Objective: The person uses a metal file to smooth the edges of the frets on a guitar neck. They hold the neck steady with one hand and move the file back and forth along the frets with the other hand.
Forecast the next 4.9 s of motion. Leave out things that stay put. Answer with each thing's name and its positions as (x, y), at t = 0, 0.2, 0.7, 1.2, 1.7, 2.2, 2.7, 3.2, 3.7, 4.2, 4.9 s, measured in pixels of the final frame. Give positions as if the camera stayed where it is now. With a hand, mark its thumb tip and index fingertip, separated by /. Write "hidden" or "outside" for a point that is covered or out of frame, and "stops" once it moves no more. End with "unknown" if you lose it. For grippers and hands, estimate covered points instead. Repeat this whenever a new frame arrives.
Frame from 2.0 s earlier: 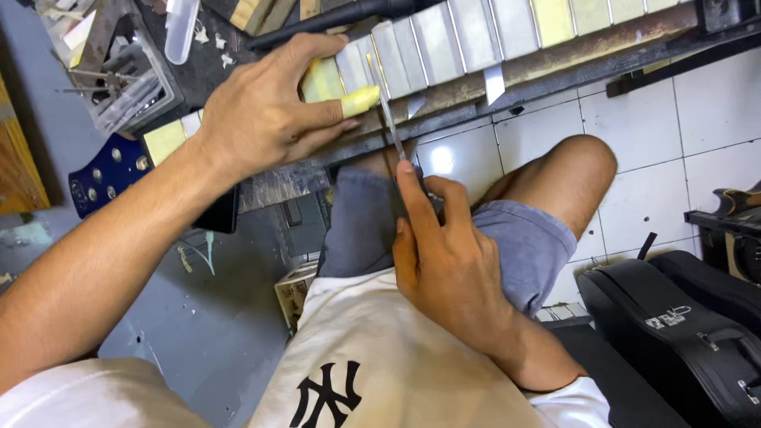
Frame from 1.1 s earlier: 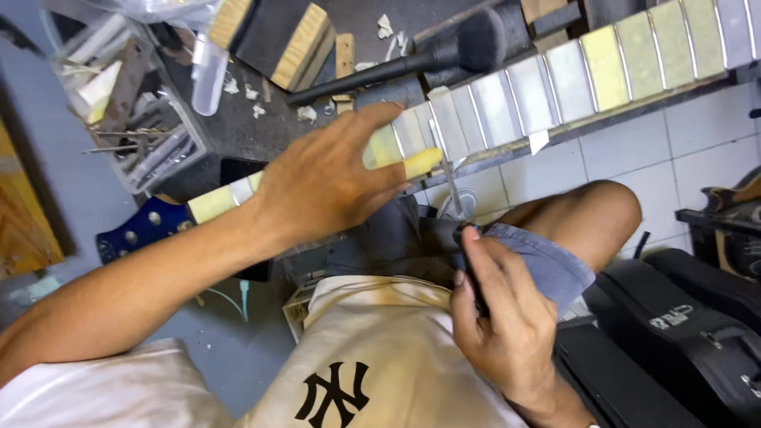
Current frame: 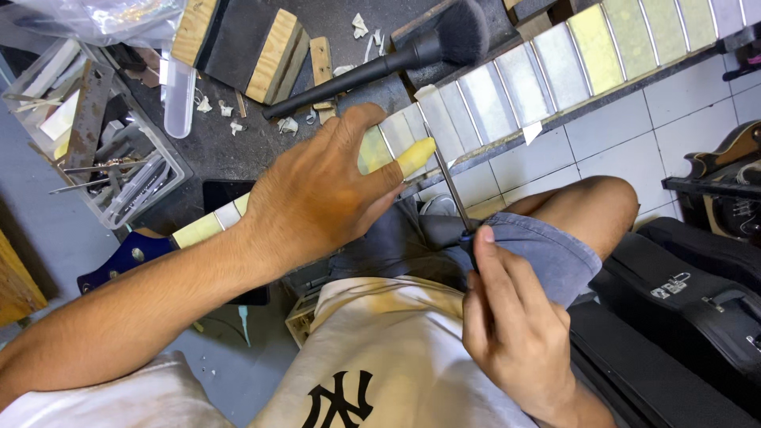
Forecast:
metal file with black and blue handle: (464, 219) (438, 156) (466, 217) (449, 182) (466, 223) (463, 213) (465, 215) (460, 212) (439, 168) (434, 154) (467, 232)
left hand: (388, 185)/(410, 153) (395, 189)/(397, 154) (392, 187)/(404, 155) (391, 189)/(405, 159) (386, 190)/(410, 153) (391, 188)/(405, 158) (392, 182)/(413, 153) (385, 184)/(410, 153) (392, 191)/(379, 173) (389, 189)/(391, 159) (394, 185)/(403, 150)
right hand: (479, 274)/(485, 232) (453, 221)/(457, 165) (478, 270)/(482, 226) (463, 239)/(464, 189) (484, 278)/(483, 239) (477, 270)/(481, 221) (482, 270)/(484, 224) (477, 266)/(479, 219) (454, 229)/(460, 175) (439, 219)/(451, 156) (483, 291)/(478, 246)

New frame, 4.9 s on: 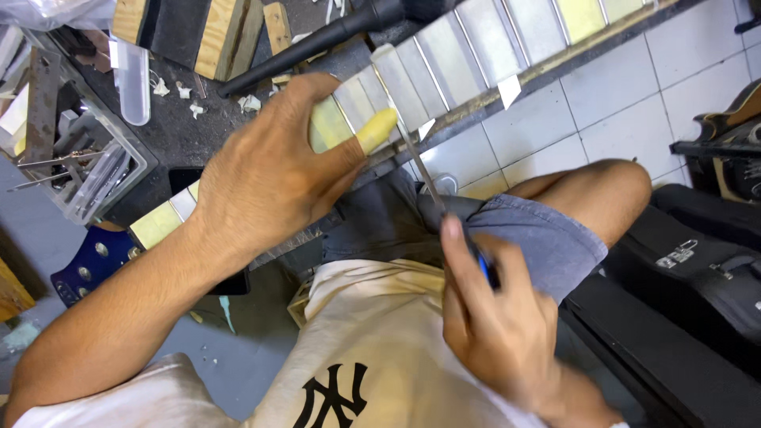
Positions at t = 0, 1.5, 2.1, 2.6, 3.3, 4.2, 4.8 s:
metal file with black and blue handle: (441, 209) (451, 215) (445, 211) (439, 188) (404, 126) (413, 144) (443, 202)
left hand: (362, 164)/(367, 124) (361, 162)/(349, 151) (348, 167)/(368, 136) (368, 164)/(365, 116) (361, 166)/(364, 141) (364, 160)/(345, 149) (356, 162)/(368, 141)
right hand: (462, 271)/(451, 224) (472, 265)/(475, 231) (464, 263)/(464, 226) (455, 246)/(459, 199) (417, 191)/(424, 126) (435, 202)/(430, 146) (464, 255)/(461, 214)

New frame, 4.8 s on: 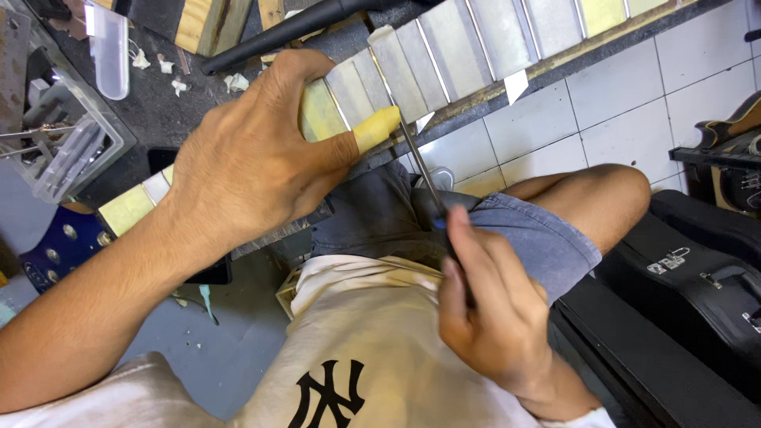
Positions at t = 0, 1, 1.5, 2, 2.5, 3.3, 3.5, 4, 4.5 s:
metal file with black and blue handle: (438, 204) (406, 117) (426, 122) (445, 214) (434, 191) (438, 178) (433, 184) (436, 189) (443, 210)
left hand: (347, 155)/(361, 132) (352, 162)/(351, 144) (358, 150)/(332, 148) (359, 150)/(339, 137) (355, 159)/(343, 130) (357, 156)/(340, 142) (354, 156)/(348, 107) (361, 160)/(347, 86) (355, 167)/(363, 138)
right hand: (456, 262)/(456, 219) (435, 196)/(424, 138) (457, 192)/(448, 131) (479, 276)/(466, 236) (472, 260)/(452, 209) (469, 244)/(464, 188) (465, 242)/(451, 197) (459, 240)/(451, 206) (466, 264)/(460, 227)

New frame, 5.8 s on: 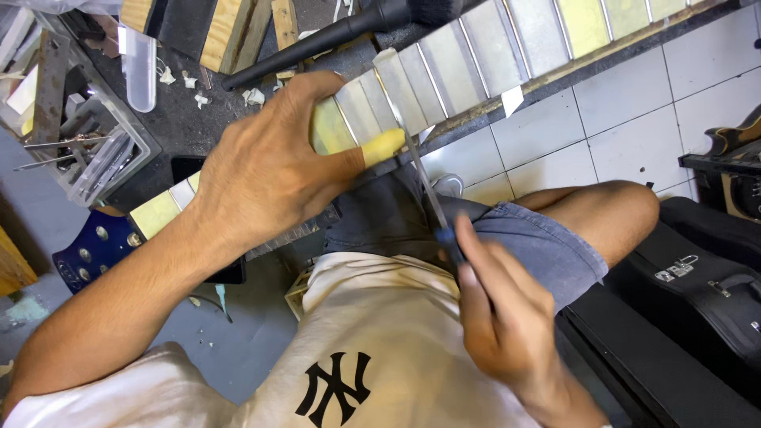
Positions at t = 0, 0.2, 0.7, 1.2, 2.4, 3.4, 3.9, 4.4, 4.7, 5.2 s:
metal file with black and blue handle: (440, 216) (420, 162) (436, 190) (406, 144) (437, 209) (425, 174) (431, 191) (431, 191) (403, 130) (408, 140)
left hand: (353, 173)/(369, 147) (356, 173)/(359, 157) (364, 157)/(352, 155) (375, 159)/(351, 105) (369, 152)/(371, 148) (361, 151)/(351, 151) (365, 152)/(357, 148) (363, 152)/(361, 144) (369, 145)/(364, 139) (369, 150)/(359, 153)
right hand: (469, 270)/(464, 223) (451, 221)/(442, 173) (456, 259)/(461, 196) (431, 207)/(426, 147) (452, 267)/(460, 220) (446, 235)/(447, 179) (456, 259)/(459, 203) (455, 253)/(453, 203) (420, 207)/(418, 134) (431, 207)/(428, 143)

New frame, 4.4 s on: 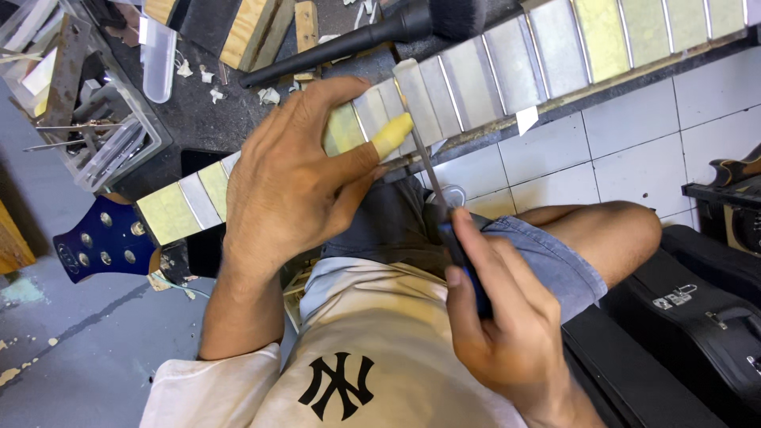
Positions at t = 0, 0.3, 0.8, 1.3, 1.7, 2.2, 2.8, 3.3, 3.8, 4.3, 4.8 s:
metal file with black and blue handle: (441, 204) (418, 142) (423, 152) (431, 171) (429, 162) (434, 199) (444, 210) (448, 231) (442, 203) (452, 234) (450, 229)
left hand: (376, 160)/(375, 153) (382, 154)/(378, 147) (382, 159)/(371, 161) (379, 161)/(373, 169) (382, 158)/(364, 175) (375, 154)/(379, 153) (378, 153)/(379, 167) (355, 160)/(394, 156) (346, 178)/(377, 150) (354, 167)/(365, 151) (356, 170)/(362, 151)
right hand: (461, 268)/(463, 218) (429, 219)/(432, 147) (440, 221)/(443, 157) (448, 232)/(455, 165) (450, 220)/(453, 162) (448, 251)/(453, 207) (471, 278)/(475, 223) (466, 284)/(471, 239) (465, 262)/(464, 209) (472, 286)/(474, 238) (470, 284)/(473, 238)

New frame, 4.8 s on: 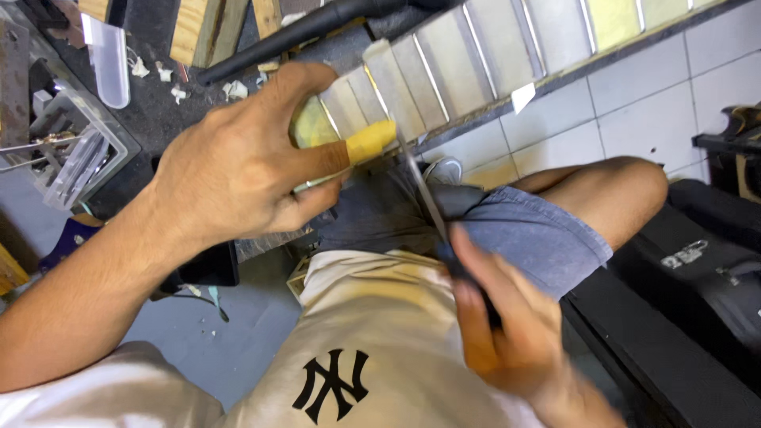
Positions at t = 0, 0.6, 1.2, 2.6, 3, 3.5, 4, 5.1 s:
metal file with black and blue handle: (440, 229) (445, 238) (431, 210) (432, 214) (446, 241) (433, 197) (442, 204) (428, 212)
right hand: (465, 287)/(465, 238) (467, 291)/(469, 246) (451, 269)/(453, 214) (458, 274)/(455, 221) (474, 291)/(470, 247) (466, 254)/(462, 200) (472, 262)/(470, 207) (440, 266)/(441, 225)

